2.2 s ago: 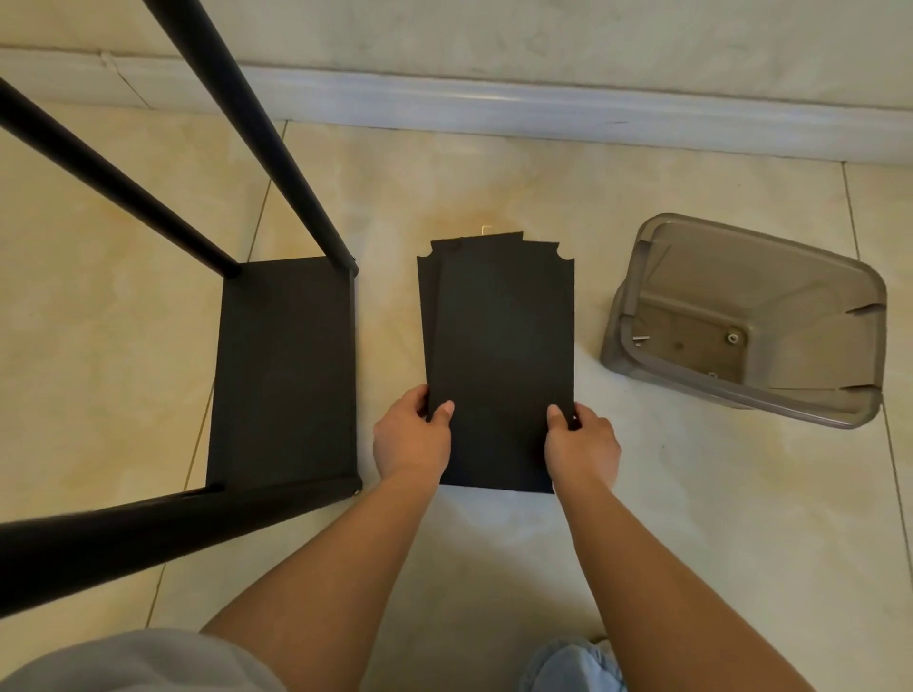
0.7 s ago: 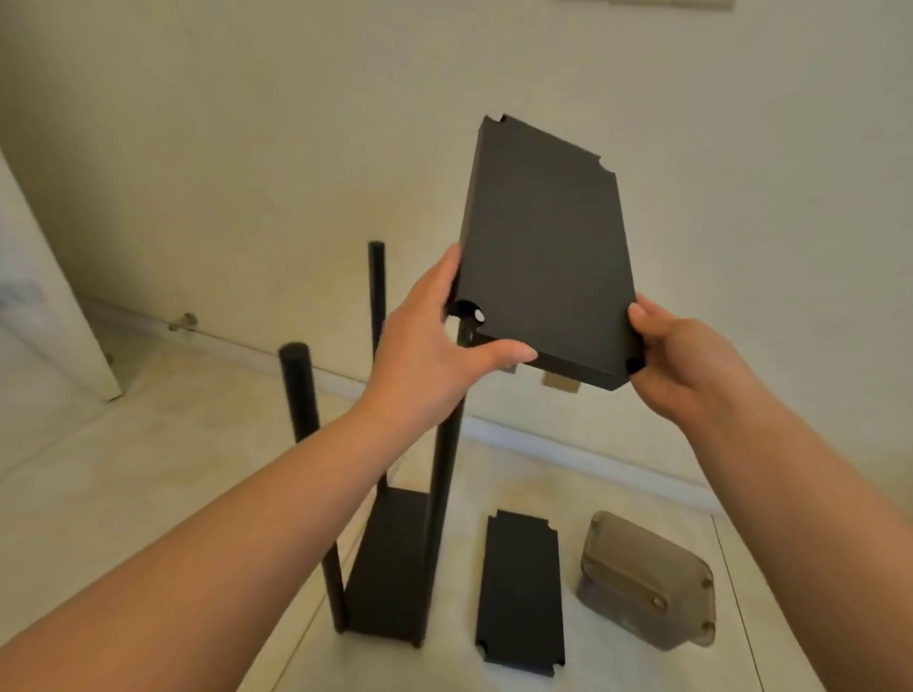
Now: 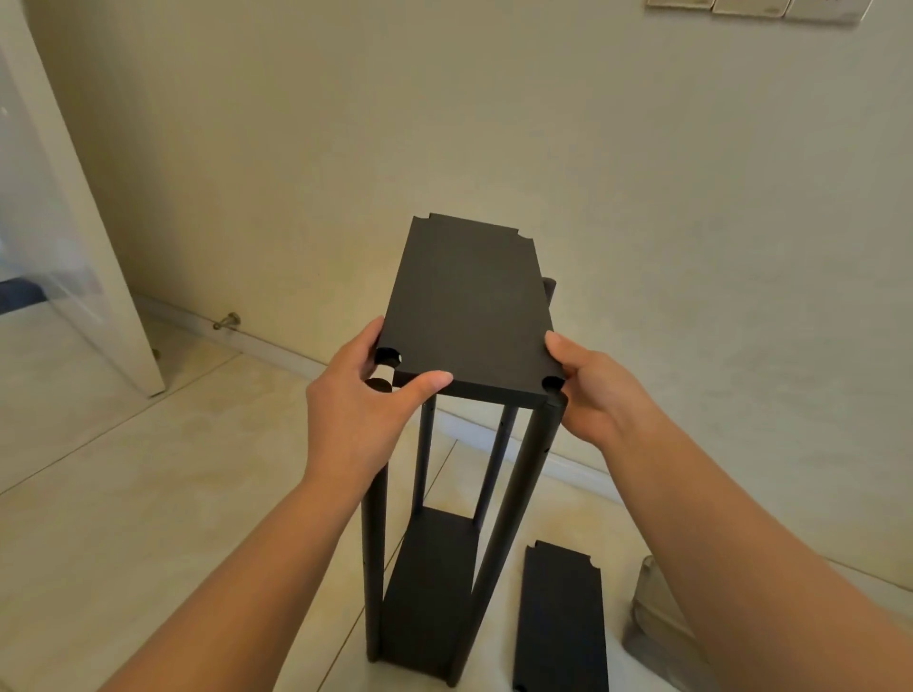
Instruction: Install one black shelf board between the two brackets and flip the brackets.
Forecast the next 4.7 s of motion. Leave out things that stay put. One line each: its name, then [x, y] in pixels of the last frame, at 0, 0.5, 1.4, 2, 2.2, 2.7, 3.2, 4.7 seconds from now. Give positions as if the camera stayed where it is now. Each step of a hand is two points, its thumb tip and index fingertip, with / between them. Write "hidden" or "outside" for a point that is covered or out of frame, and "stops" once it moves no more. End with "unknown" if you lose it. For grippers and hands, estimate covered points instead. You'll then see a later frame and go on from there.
black notched shelf board: [468, 304] [485, 341] [461, 435] [457, 483] [457, 499] [459, 509] [459, 513] [444, 494]
black four-pole rack frame: [439, 499] [439, 499] [439, 499] [439, 499] [439, 499] [454, 519] [456, 522] [458, 510]
left hand: [448, 366]/[394, 301] [458, 408]/[405, 346] [428, 510]/[395, 470] [417, 555]/[393, 515] [415, 571]/[393, 524] [415, 577]/[394, 539] [409, 582]/[374, 557] [389, 572]/[388, 576]
right hand: [539, 339]/[527, 338] [546, 381]/[535, 367] [520, 477]/[505, 473] [506, 535]/[495, 526] [506, 554]/[491, 548] [512, 564]/[491, 567] [510, 577]/[489, 581] [431, 551]/[452, 507]

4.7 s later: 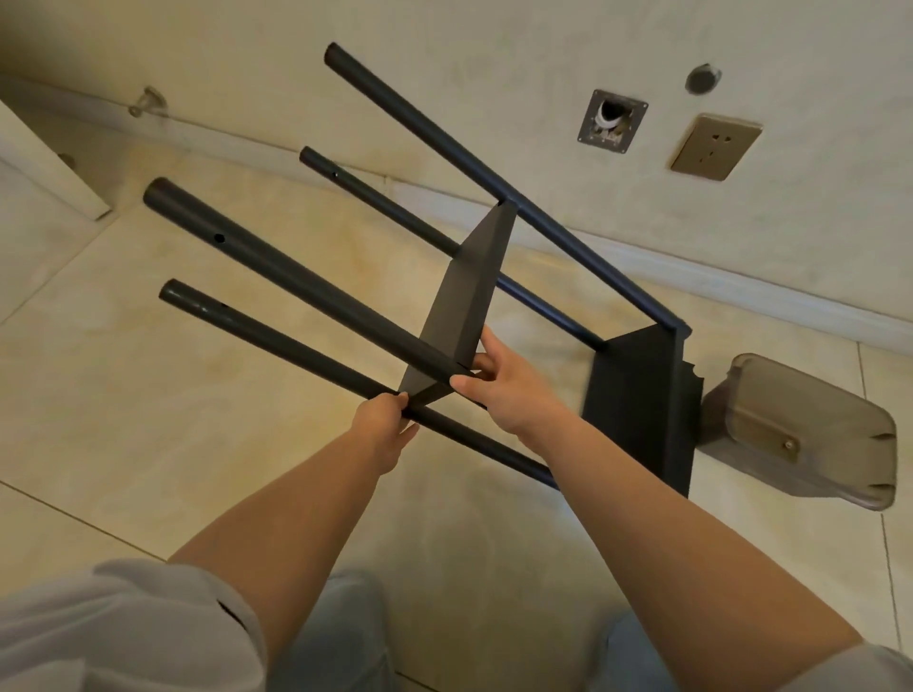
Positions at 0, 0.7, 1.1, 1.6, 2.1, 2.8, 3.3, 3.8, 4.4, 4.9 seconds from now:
black notched shelf board: [462, 302] [425, 371] [426, 379] [423, 384] [389, 368] [371, 369] [378, 374] [395, 385] stops
black four-pole rack frame: [485, 321] [475, 384] [478, 388] [476, 390] [439, 360] [419, 360] [427, 366] [439, 361] [447, 373] [461, 367]
spare black notched shelf board: [688, 428] [688, 428] [688, 428] [688, 428] [688, 428] [688, 428] [688, 428] [688, 428] [688, 428] [677, 373]
left hand: [404, 399]/[405, 401] [395, 447]/[419, 399] [406, 468]/[444, 418] [404, 472]/[436, 440] [397, 452]/[418, 413] [373, 454]/[396, 411] [409, 458]/[404, 421] [485, 430]/[495, 409] [604, 406]/[599, 385] [603, 407]/[598, 385]
right hand: [450, 379]/[475, 320] [414, 451]/[432, 391] [422, 469]/[438, 402] [543, 478]/[526, 472] [517, 420]/[502, 413] [492, 422]/[471, 407] [505, 433]/[492, 422] [558, 429]/[539, 397] [615, 448]/[633, 412] [621, 434]/[606, 399]

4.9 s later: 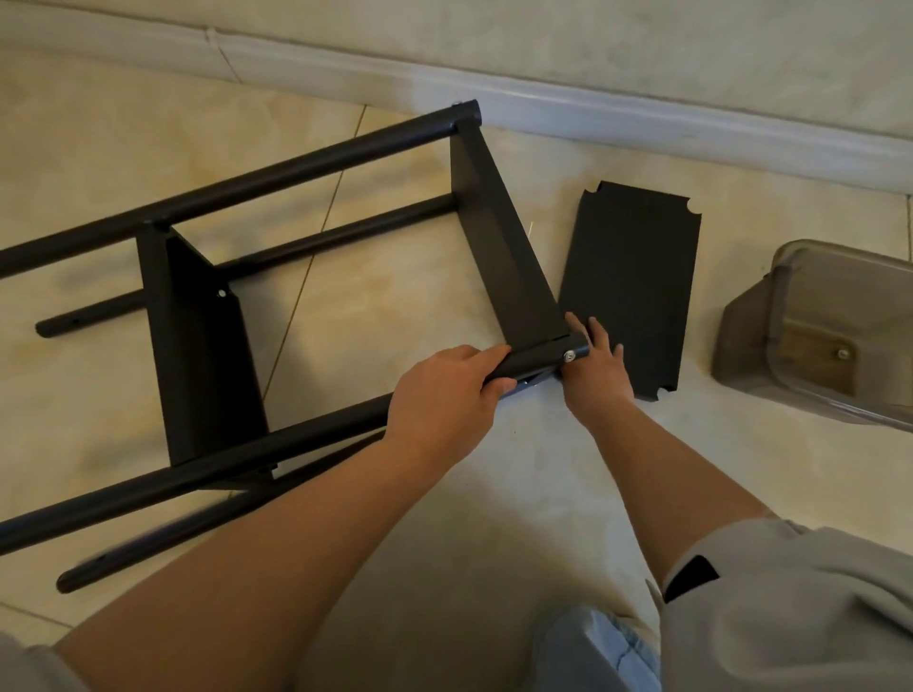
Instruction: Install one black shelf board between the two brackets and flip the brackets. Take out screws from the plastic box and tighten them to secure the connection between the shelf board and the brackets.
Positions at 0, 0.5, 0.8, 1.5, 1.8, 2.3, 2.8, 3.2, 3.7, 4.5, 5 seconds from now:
black notched shelf board: [204, 354] [204, 354] [204, 354] [204, 354] [204, 354] [246, 365] [253, 368] [257, 338] [259, 305] stops
black four-pole rack frame: [285, 325] [284, 339] [294, 348] [330, 346] [307, 355] [270, 379] [258, 384] [268, 347] [272, 313] [275, 315] [265, 317]
spare black notched shelf board: [629, 288] [638, 273] [627, 251] [634, 246] stops
translucent gray plastic box: [827, 334] [827, 334] [827, 334] [875, 343] [827, 406] [649, 563] [476, 577] [442, 559] [403, 559] [358, 589] [358, 589]
left hand: [512, 358]/[510, 322] [508, 384]/[513, 351] [528, 392]/[528, 351] [579, 383]/[576, 347] [499, 418]/[503, 362] [270, 506]/[233, 427] [256, 496]/[260, 427] [265, 454]/[271, 390] [269, 419]/[267, 355] [277, 441]/[277, 374] [274, 435]/[276, 373]
right hand: [568, 372]/[548, 327] [595, 370]/[652, 326] [616, 363]/[629, 319] [746, 390]/[799, 332] [727, 441]/[735, 425] [519, 554]/[528, 572] [373, 573]/[389, 572] [347, 532]/[368, 537] [370, 472]/[377, 474] [419, 480]/[423, 470] [358, 530]/[342, 514]

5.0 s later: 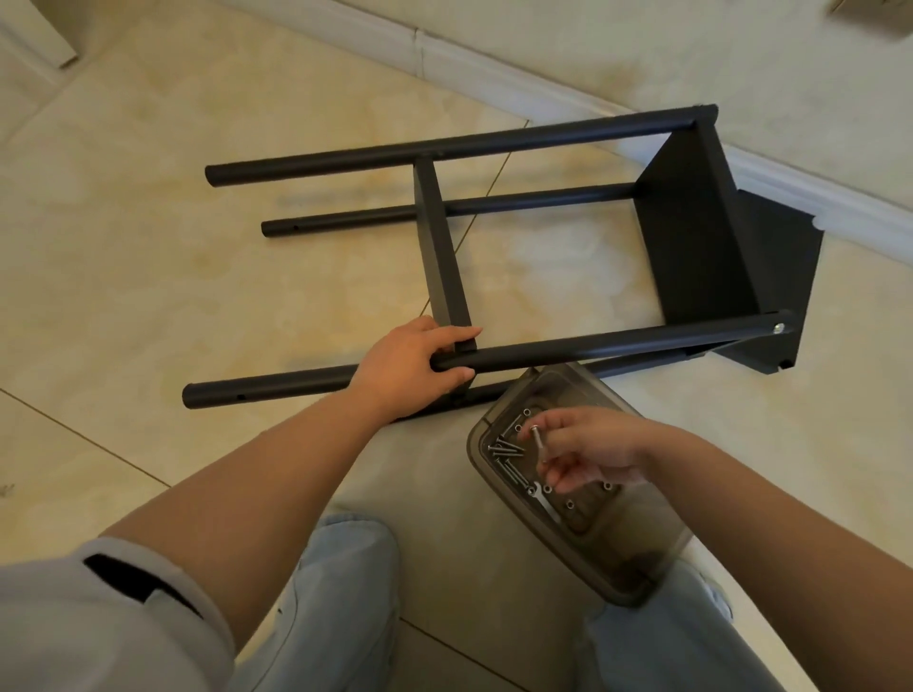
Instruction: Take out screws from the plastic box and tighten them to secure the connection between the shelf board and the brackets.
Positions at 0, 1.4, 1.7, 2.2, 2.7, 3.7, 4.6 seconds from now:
black notched shelf board: [444, 260] [440, 257] [441, 257] [440, 258] [438, 266] [435, 268] [425, 270]
left hand: [471, 362]/[480, 313] [462, 372]/[480, 325] [465, 374]/[479, 326] [474, 378]/[478, 326] [467, 375]/[467, 338] [462, 376]/[454, 306] [446, 374]/[441, 307]
right hand: [535, 455]/[514, 442] [461, 401]/[463, 389] [452, 382]/[452, 380] [457, 350]/[485, 314] [459, 361]/[480, 356] [517, 431]/[525, 423] [500, 346]/[491, 340]

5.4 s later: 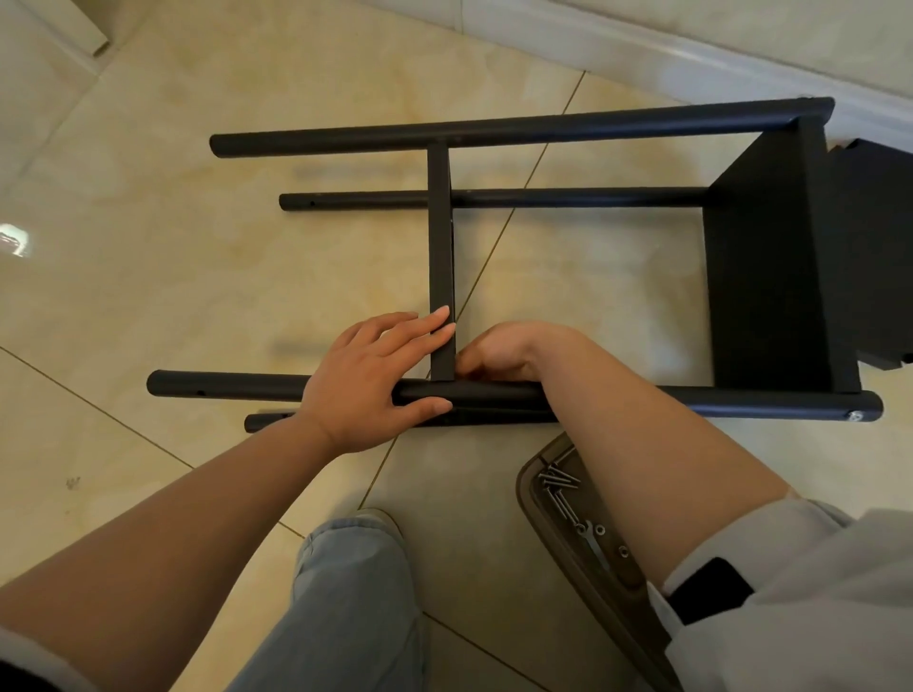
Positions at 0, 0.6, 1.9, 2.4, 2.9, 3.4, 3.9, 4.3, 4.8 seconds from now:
right hand: [456, 373]/[456, 385] [447, 376]/[445, 393] [446, 376]/[444, 393] [449, 371]/[437, 381] stops

